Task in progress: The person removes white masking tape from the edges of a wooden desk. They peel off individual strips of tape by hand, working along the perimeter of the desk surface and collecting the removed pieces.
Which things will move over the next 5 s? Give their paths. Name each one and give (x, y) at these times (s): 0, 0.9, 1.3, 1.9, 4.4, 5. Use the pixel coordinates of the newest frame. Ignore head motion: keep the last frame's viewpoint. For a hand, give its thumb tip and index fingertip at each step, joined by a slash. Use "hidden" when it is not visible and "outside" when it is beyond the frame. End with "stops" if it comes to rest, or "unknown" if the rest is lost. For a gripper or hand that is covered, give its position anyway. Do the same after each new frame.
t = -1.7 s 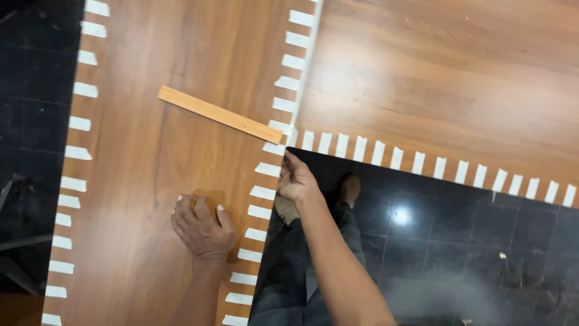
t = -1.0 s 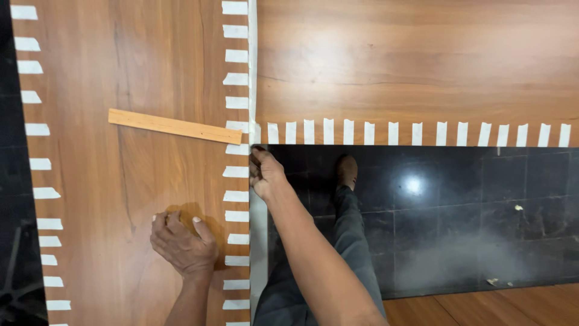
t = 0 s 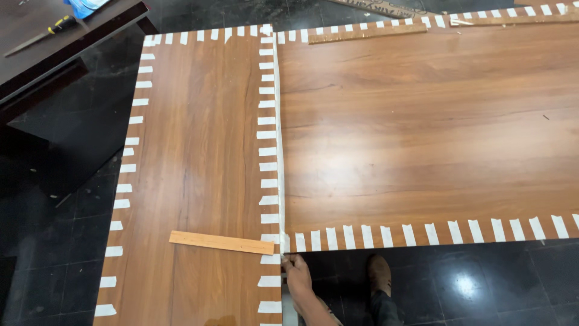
white masking tape strip bunch: (279, 145) (279, 145) (279, 145) (279, 145) (300, 130) (365, 24)
left hand: (226, 307)/(206, 302) outside/(209, 325) outside/(212, 325) outside/(212, 325) (253, 262)/(231, 259) (322, 143)/(325, 148)
right hand: (285, 258)/(281, 263) outside (288, 263)/(289, 260) (283, 251)/(281, 255) (312, 148)/(314, 154) (364, 78)/(368, 85)

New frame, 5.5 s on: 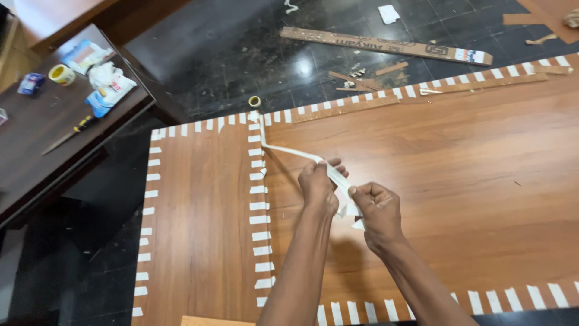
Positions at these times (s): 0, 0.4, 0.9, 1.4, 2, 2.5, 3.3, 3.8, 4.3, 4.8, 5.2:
white masking tape strip bunch: (333, 174) (349, 147) (512, 147) (351, 220) (326, 259) (300, 226) (312, 228) (321, 229) (320, 220) (268, 119) (264, 114)
left hand: (323, 162)/(328, 160) (338, 133)/(348, 131) (485, 166)/(485, 162) (355, 218)/(351, 217) (314, 226)/(323, 227) (311, 209)/(317, 204) (309, 178)/(316, 176) (320, 229)/(314, 223) (236, 168)/(229, 159) (213, 138)/(197, 133) (221, 139)/(208, 136)
right hand: (353, 189)/(353, 195) (367, 168)/(366, 173) (489, 198)/(468, 194) (359, 221)/(350, 228) (316, 223)/(326, 239) (327, 224)/(319, 222) (343, 182)/(333, 185) (326, 214)/(309, 222) (314, 202)/(315, 191) (254, 98)/(255, 108) (253, 100)/(254, 102)

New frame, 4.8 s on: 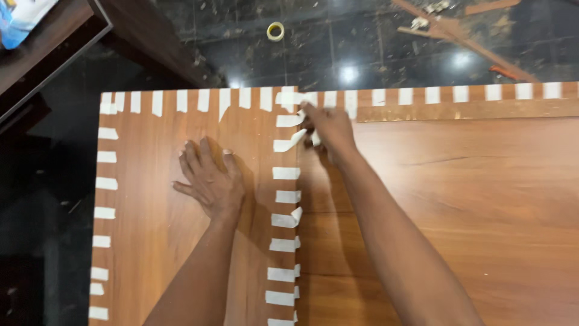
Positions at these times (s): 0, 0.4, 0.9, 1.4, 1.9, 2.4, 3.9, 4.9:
white masking tape strip bunch: (316, 139) (303, 115) (323, 93) (323, 70) (296, 111) (304, 134) (305, 185) (306, 210)
left hand: (228, 154)/(204, 139) (237, 145)/(218, 135) (241, 141)/(222, 130) (241, 143)/(222, 132) (242, 142)/(221, 129) (242, 142)/(221, 130) stops
right hand: (304, 107)/(301, 120) (293, 94)/(293, 97) (310, 69)/(315, 80) (323, 67)/(327, 72) (292, 115)/(295, 122) (295, 131)/(305, 141) (301, 162)/(300, 168) (303, 183)/(301, 187)

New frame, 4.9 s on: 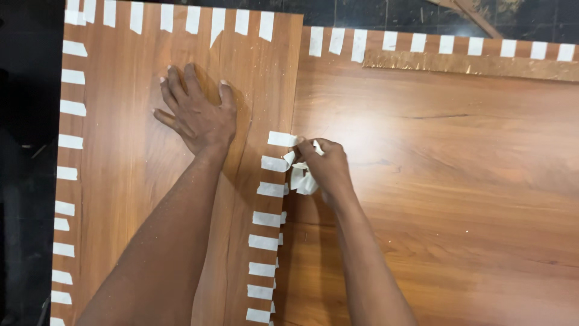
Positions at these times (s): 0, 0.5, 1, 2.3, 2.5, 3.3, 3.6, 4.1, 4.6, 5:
white masking tape strip bunch: (304, 178) (293, 186) (328, 232) (291, 210) (283, 205) (285, 205) (282, 206) (305, 226) (285, 195) (228, 189)
left hand: (224, 87)/(189, 67) (249, 116)/(228, 82) (297, 168)/(292, 164) (261, 177)/(257, 186) (264, 178)/(260, 188) (274, 187)/(264, 192) (272, 185)/(264, 191) (287, 206)/(286, 197) (245, 190)/(244, 191) (238, 198)/(220, 179)
right hand: (302, 143)/(299, 148) (291, 153)/(287, 153) (333, 206)/(330, 211) (291, 192)/(286, 196) (290, 189)/(287, 189) (292, 187)/(288, 190) (294, 185)/(289, 189) (293, 199)/(291, 198) (304, 185)/(295, 158) (303, 183)/(292, 174)

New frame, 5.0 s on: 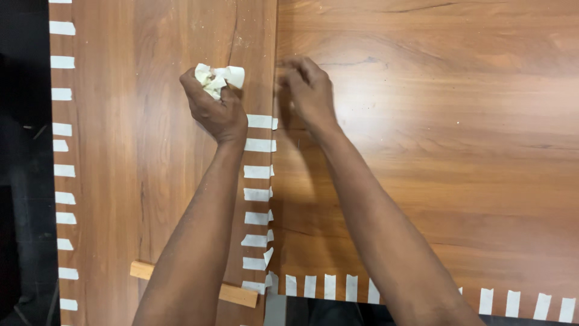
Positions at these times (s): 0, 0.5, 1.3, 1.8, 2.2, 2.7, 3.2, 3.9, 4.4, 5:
white masking tape strip bunch: (215, 80) (223, 121) (253, 133) (214, 114) (228, 122) (268, 153) (210, 121) (216, 117) (218, 115) (247, 155)
left hand: (226, 91)/(207, 66) (232, 123)/(221, 115) (253, 122)/(256, 110) (209, 108)/(206, 94) (238, 120)/(226, 102) (274, 145)/(270, 131) (214, 120)/(208, 110) (214, 113)/(212, 108) (218, 113)/(215, 105) (250, 153)/(249, 139)
right hand: (288, 73)/(279, 75) (279, 126)/(279, 123) (269, 109)/(270, 115) (279, 150)/(277, 133) (279, 145)/(278, 148) (279, 126)/(276, 143) (278, 184)/(275, 155) (275, 178)/(274, 168) (275, 172)/(275, 165) (278, 169)/(277, 181)

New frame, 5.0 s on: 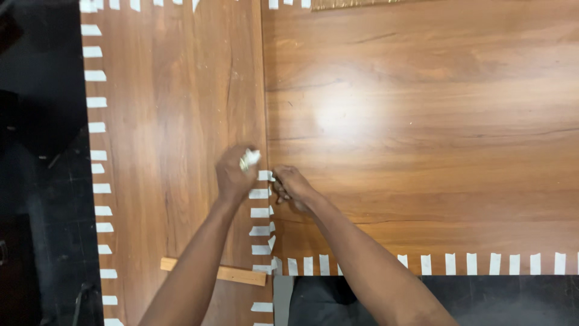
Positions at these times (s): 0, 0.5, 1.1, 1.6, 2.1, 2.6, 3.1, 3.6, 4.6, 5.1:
white masking tape strip bunch: (250, 159) (246, 178) (185, 204) (242, 192) (260, 198) (260, 201) (229, 210) (197, 228) (261, 223) (245, 223)
left hand: (252, 158)/(250, 147) (252, 178)/(254, 173) (189, 190)/(192, 190) (255, 193)/(247, 185) (269, 210)/(259, 184) (266, 200)/(264, 199) (228, 205)/(224, 205) (191, 227)/(194, 220) (265, 219)/(261, 220) (245, 220)/(248, 225)
right hand: (275, 169)/(275, 179) (265, 175)/(263, 178) (275, 206)/(273, 187) (273, 192)/(274, 186) (273, 188)/(274, 199) (287, 195)/(278, 190) (277, 210)/(276, 219) (276, 205)/(280, 212) (283, 208)/(280, 218) (274, 226)/(274, 232)

